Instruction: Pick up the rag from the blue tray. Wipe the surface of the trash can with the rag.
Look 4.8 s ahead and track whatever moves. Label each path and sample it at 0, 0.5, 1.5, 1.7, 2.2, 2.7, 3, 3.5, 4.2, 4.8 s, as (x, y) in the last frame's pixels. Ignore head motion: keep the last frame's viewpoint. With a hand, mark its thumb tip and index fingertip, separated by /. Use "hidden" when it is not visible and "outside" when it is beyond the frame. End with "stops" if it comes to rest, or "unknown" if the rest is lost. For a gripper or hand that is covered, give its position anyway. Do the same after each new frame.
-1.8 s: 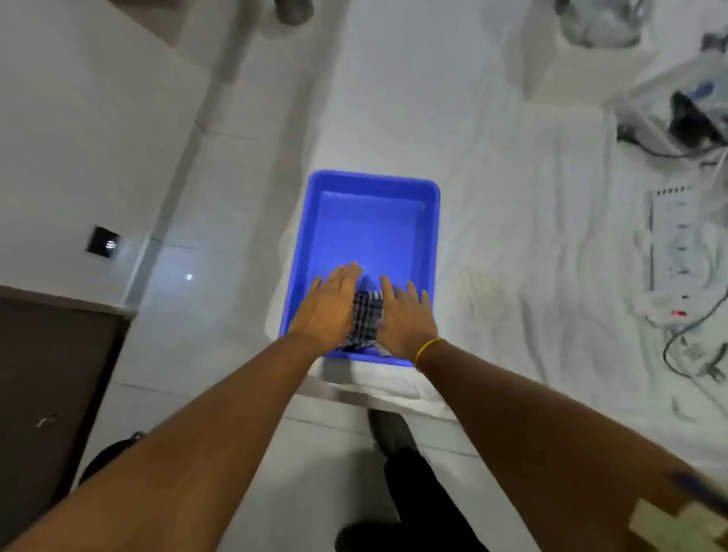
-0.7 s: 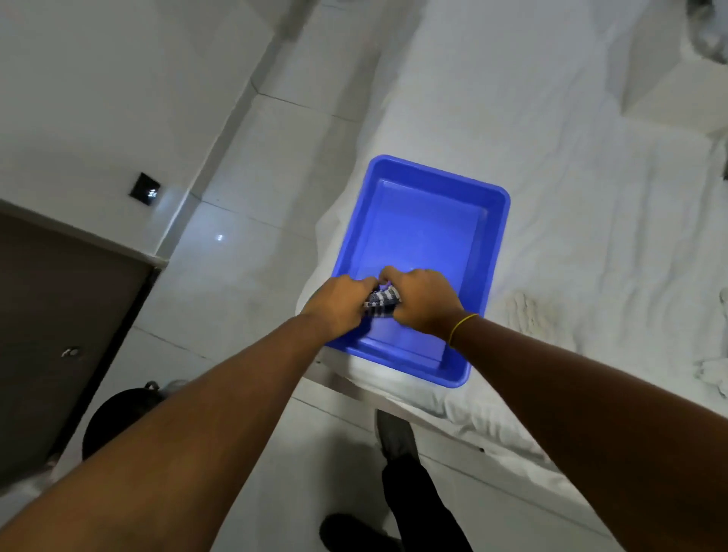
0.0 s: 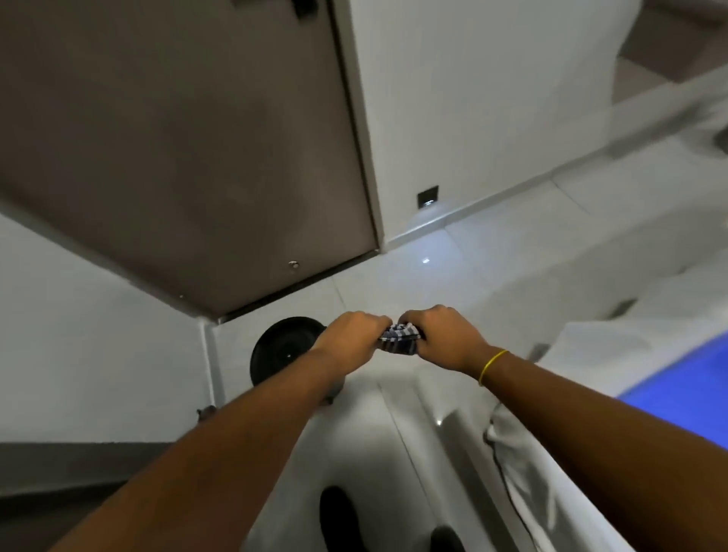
blue and white checkered rag: (399, 338) (343, 332) (350, 342) (335, 338) (329, 364) (327, 381) (351, 356) (321, 374) (341, 352) (350, 347)
gray pedal trash can with black lid: (291, 355) (291, 355) (302, 374) (303, 374) (332, 391) (328, 396) stops
left hand: (375, 337)/(382, 333) (324, 336)/(329, 333) (342, 375)/(330, 365) (329, 366)/(319, 359) (310, 387)/(304, 386) (299, 385)/(296, 393) (301, 390)/(297, 396) (300, 395)/(298, 396) (307, 405)/(299, 404) (316, 410)/(307, 408)
right hand: (412, 337)/(406, 330) (349, 336)/(343, 337) (352, 348)/(355, 355) (338, 349)/(332, 338) (318, 382)/(307, 366) (327, 405)/(316, 388) (344, 367)/(339, 352) (307, 398)/(300, 382) (326, 363)/(323, 350) (336, 354)/(332, 342)

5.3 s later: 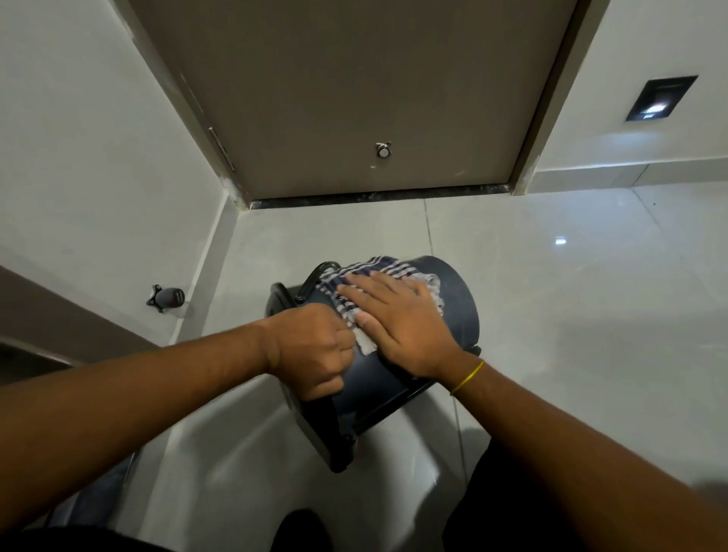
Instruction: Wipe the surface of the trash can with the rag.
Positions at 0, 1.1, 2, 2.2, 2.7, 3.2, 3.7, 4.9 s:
blue and white checkered rag: (375, 287) (413, 303) (409, 308) (431, 300) (404, 312) (466, 301) (434, 285) (440, 317)
gray pedal trash can with black lid: (370, 353) (343, 348) (364, 366) (367, 366) (369, 372) (379, 369) (390, 382) (392, 397)
left hand: (339, 372)/(328, 357) (293, 236)/(313, 254) (345, 309)/(338, 308) (343, 314)/(335, 315) (346, 331)/(338, 329) (357, 349)/(341, 343) (451, 359)/(446, 357) (385, 365)/(383, 332)
right hand: (360, 312)/(342, 286) (408, 314)/(397, 283) (385, 343)/(372, 300) (419, 318)/(409, 287) (365, 348)/(362, 311) (432, 300)/(430, 280) (446, 341)/(431, 306) (409, 356)/(394, 314)

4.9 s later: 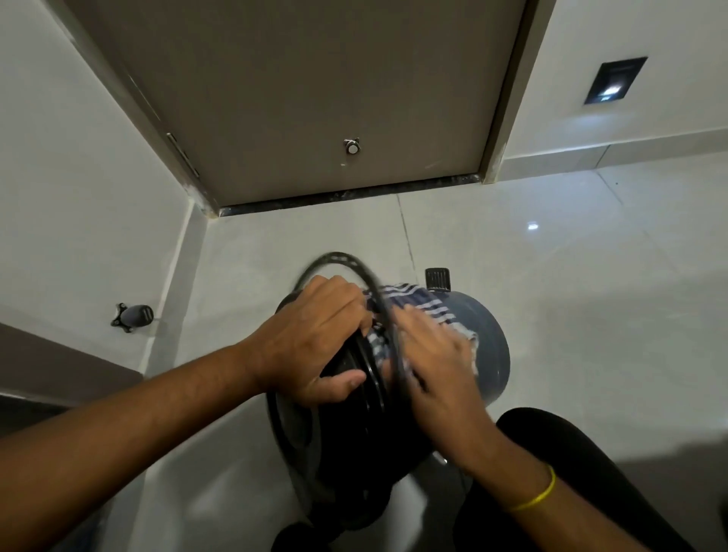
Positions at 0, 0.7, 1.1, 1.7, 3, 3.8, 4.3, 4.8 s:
blue and white checkered rag: (419, 311) (445, 311) (437, 295) (394, 312) (406, 300) (375, 321) (403, 314) (385, 312)
gray pedal trash can with black lid: (375, 398) (383, 405) (379, 412) (382, 416) (368, 404) (372, 417) (372, 420) (376, 426)
left hand: (366, 365)/(361, 332) (362, 411)/(354, 368) (369, 422)/(362, 376) (365, 376)/(362, 348) (357, 367)/(354, 347) (373, 439)/(364, 405) (373, 453)/(364, 414) (325, 323)/(330, 312)
right hand: (391, 354)/(372, 312) (416, 338)/(400, 306) (433, 306)/(419, 298) (382, 329)/(371, 306) (356, 334)/(349, 301) (363, 333)/(351, 327) (381, 329)/(369, 328) (345, 334)/(331, 326)

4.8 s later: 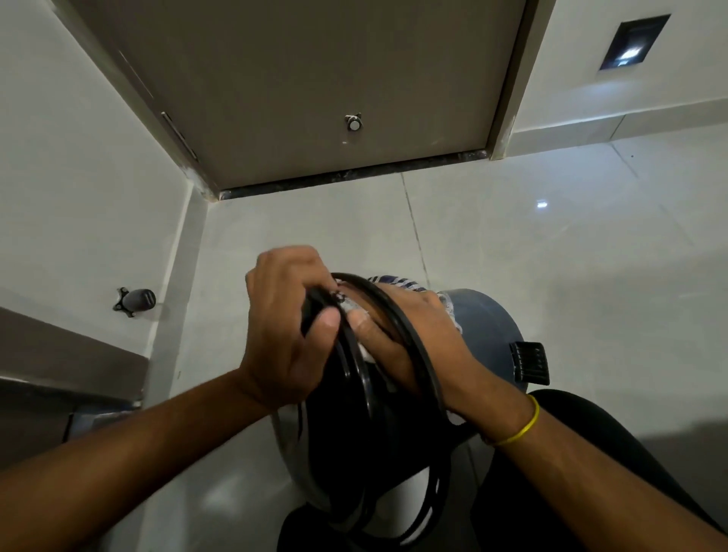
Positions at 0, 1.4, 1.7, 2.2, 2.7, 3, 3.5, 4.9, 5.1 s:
blue and white checkered rag: (392, 288) (367, 293) (455, 289) (357, 313) (378, 333) (379, 337) (353, 372) (378, 312) (329, 304)
gray pedal trash can with black lid: (384, 404) (375, 399) (367, 392) (376, 414) (345, 430) (325, 417) (333, 468) (304, 415) (304, 420)
left hand: (328, 298)/(335, 287) (325, 391)/(303, 391) (330, 394)/(306, 397) (327, 457)/(301, 452) (305, 340)/(313, 347) (252, 279)/(285, 286) (304, 345)/(288, 364) (326, 297)/(284, 339) (334, 306)/(286, 348)
right hand: (351, 311)/(336, 303) (332, 323)/(313, 299) (417, 290)/(417, 307) (298, 339)/(290, 332) (383, 328)/(391, 354) (387, 338)/(389, 362) (358, 378)/(369, 403) (383, 308)/(376, 318) (323, 294)/(312, 302)

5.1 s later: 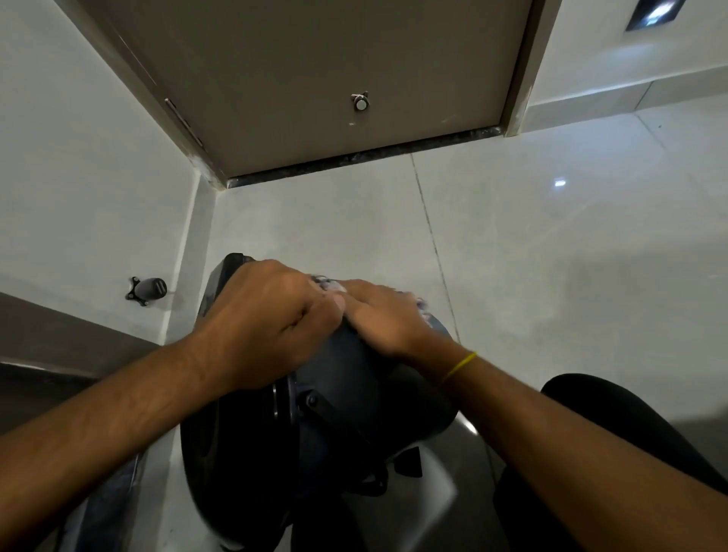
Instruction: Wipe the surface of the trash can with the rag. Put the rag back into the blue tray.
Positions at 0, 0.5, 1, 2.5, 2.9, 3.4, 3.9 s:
blue and white checkered rag: (336, 287) (378, 291) (347, 259) hidden hidden hidden hidden
gray pedal trash can with black lid: (313, 404) (315, 397) (310, 373) (335, 207) stops
left hand: (338, 287)/(291, 331) (332, 275)/(286, 316) (320, 195)/(293, 237) unknown
right hand: (329, 276)/(319, 286) (380, 285)/(373, 291) (365, 267)/(340, 255) unknown

